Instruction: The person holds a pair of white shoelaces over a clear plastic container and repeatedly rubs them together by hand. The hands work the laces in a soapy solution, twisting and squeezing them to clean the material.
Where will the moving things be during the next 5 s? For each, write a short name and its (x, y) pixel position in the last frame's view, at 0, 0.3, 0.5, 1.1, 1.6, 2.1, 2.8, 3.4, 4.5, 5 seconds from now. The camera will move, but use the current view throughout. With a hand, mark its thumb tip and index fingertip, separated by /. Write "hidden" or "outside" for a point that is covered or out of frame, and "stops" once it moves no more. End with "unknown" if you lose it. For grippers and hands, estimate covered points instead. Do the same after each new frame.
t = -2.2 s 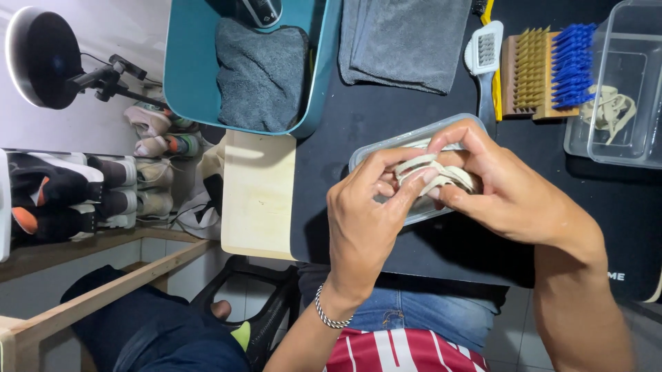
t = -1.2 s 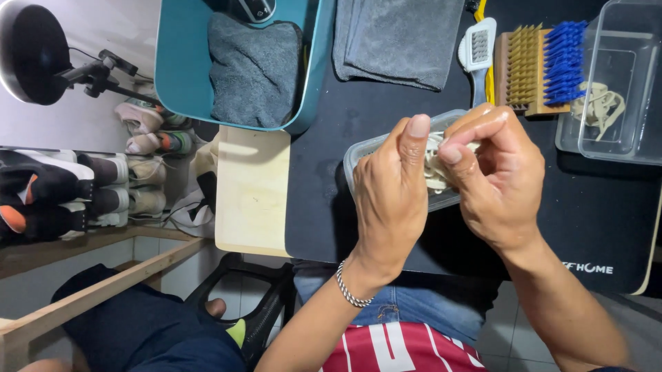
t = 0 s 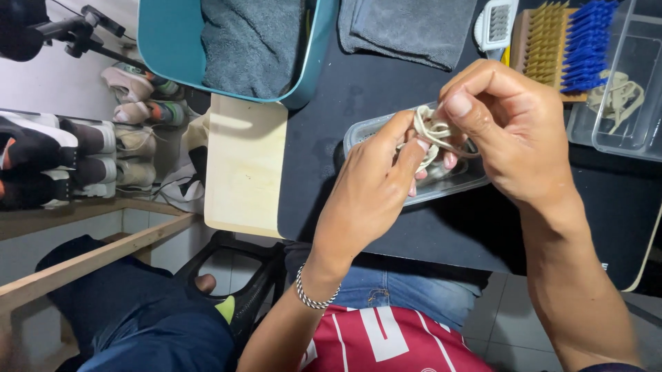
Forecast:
bunched white shoelaces: (434, 136) (431, 143) (414, 144) (426, 155) (440, 151) (429, 141) (449, 154) (449, 152) (453, 159) (459, 159)
left hand: (419, 140)/(434, 135) (401, 151)/(425, 117) (440, 160)/(435, 119) (421, 168)/(412, 134) (446, 185)/(440, 127) (406, 142)/(403, 108) (431, 167)/(416, 149) (418, 163)/(419, 154) (455, 169)/(447, 194) (432, 174)/(428, 165)
right hand: (450, 97)/(450, 115) (447, 123)/(453, 99) (447, 150)/(443, 119) (446, 168)/(437, 141) (456, 156)/(456, 127) (434, 202)/(427, 125) (454, 155)/(429, 136) (465, 130)/(449, 128) (425, 183)/(442, 138) (462, 160)/(450, 134)

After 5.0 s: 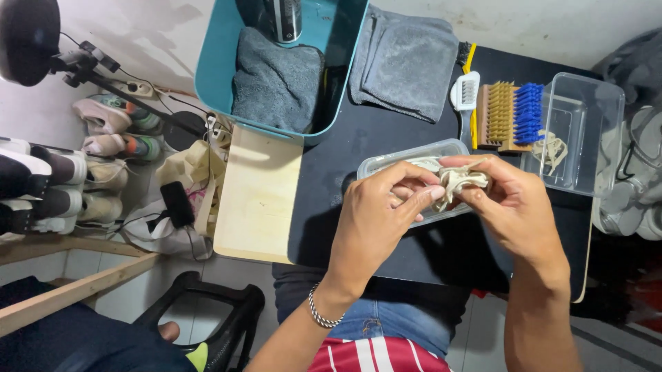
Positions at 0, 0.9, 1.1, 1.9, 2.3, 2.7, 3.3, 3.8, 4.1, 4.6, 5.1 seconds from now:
bunched white shoelaces: (457, 184) (454, 188) (456, 193) (465, 186) (446, 177) (444, 184) (465, 184) (455, 182) (455, 172) (460, 172) (472, 177)
left hand: (441, 194)/(437, 187) (442, 198)/(441, 179) (443, 193)/(444, 169) (456, 214)/(454, 169) (436, 183)/(425, 174) (466, 188)/(444, 174) (466, 179)/(447, 136) (435, 180)/(438, 167) (441, 181)/(428, 163) (381, 151)/(388, 163) (465, 190)/(456, 179)
right hand: (456, 186)/(445, 167) (438, 200)/(427, 170) (440, 204)/(445, 130) (457, 193)/(461, 122) (477, 199)/(444, 147) (457, 191)/(457, 179) (490, 180)/(487, 195) (494, 156)/(483, 187) (456, 178)/(486, 184) (484, 169)/(518, 178) (490, 177)/(519, 171)

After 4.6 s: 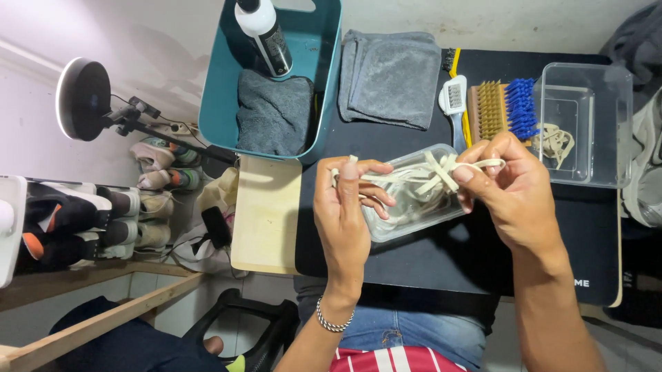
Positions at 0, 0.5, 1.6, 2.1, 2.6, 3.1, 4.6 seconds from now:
bunched white shoelaces: (429, 176) (438, 180) (419, 187) (425, 164) (463, 164) (450, 182) (440, 168)
left hand: (346, 165)/(359, 174) (428, 192)/(421, 183) (353, 175)/(395, 180) (360, 170)/(409, 159) (438, 183)/(415, 187) (431, 153)/(426, 211) (423, 156)/(431, 176)
right hand: (458, 170)/(493, 176) (459, 178)/(487, 169) (477, 179)/(488, 156) (464, 172)/(461, 190) (514, 133)/(469, 145) (482, 120)/(473, 168) (452, 156)/(463, 210)

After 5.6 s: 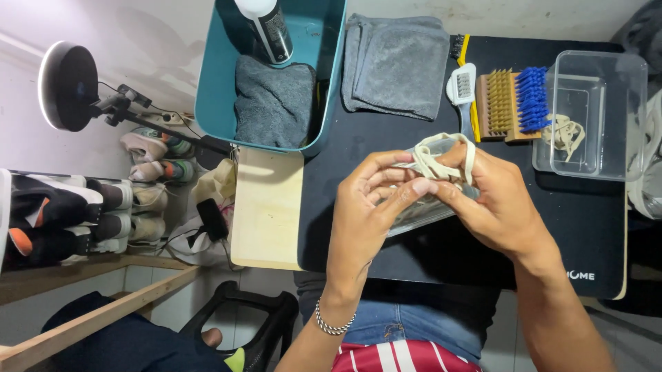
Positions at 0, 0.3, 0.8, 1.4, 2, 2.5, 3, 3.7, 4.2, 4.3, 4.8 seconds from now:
bunched white shoelaces: (440, 162) (435, 193) (446, 170) (426, 173) (466, 196) (430, 195) (432, 191) (451, 170) (487, 170) (490, 171) (434, 195)
left hand: (426, 184)/(415, 161) (411, 185)/(447, 149) (430, 161)/(445, 166) (408, 134)/(406, 187) (447, 151)/(451, 204) (446, 171)/(458, 194) (420, 148)/(420, 189) (434, 140)/(438, 174) (445, 175)/(433, 191) (445, 181)/(432, 195) (413, 140)/(419, 190)
right hand: (431, 186)/(436, 181) (466, 176)/(453, 209) (435, 167)/(448, 181) (418, 181)/(435, 214) (462, 131)/(466, 190) (441, 168)/(432, 218) (448, 174)/(472, 226) (462, 151)/(443, 167) (515, 121)/(498, 159) (518, 116)/(508, 152) (460, 134)/(450, 174)

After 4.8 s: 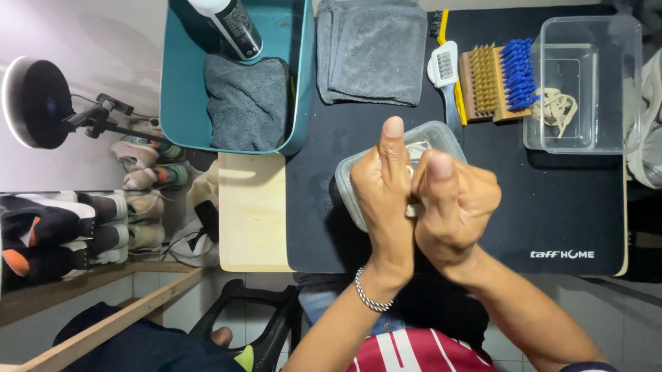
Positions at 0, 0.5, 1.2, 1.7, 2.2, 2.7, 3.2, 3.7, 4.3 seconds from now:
bunched white shoelaces: (414, 186) (416, 164) (443, 144) (417, 172) (418, 158) (437, 175) (428, 174) (417, 152) (429, 159)
left hand: (386, 130)/(398, 182) (397, 117)/(402, 157) (390, 151)/(402, 159) (391, 151)/(406, 156) (397, 134)/(397, 168) (423, 150)/(430, 170) (414, 142)/(409, 177) (377, 142)/(399, 154) (398, 163)/(399, 169)
right hand: (436, 118)/(430, 161) (412, 116)/(437, 153) (473, 113)/(455, 128) (425, 145)/(433, 144) (436, 154)/(446, 195) (447, 117)/(456, 171) (440, 114)/(450, 157) (431, 161)/(432, 142) (478, 160)/(463, 159)

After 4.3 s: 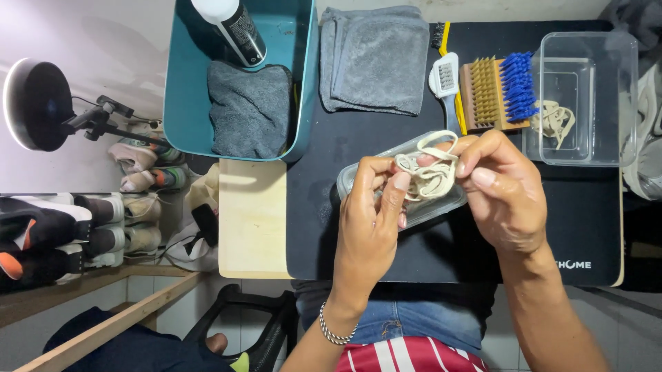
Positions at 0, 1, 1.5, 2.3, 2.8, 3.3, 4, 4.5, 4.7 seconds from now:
bunched white shoelaces: (430, 172) (445, 181) (437, 196) (409, 193) (404, 189) (409, 189) (416, 179) (421, 182) (420, 183)
left hand: (401, 175)/(400, 180) (416, 163)/(418, 194) (424, 162)/(437, 164) (382, 202)/(396, 202) (375, 193)/(382, 200) (375, 192)/(388, 207) (405, 184)/(405, 179) (400, 187)/(402, 180) (401, 193)/(400, 185)
right hand: (479, 174)/(464, 173) (454, 159)/(446, 184) (445, 149)/(450, 194) (415, 200)/(406, 184) (405, 195)/(405, 182) (425, 188)/(426, 195) (419, 181)/(426, 192) (426, 188)/(400, 166) (404, 194)/(385, 174)

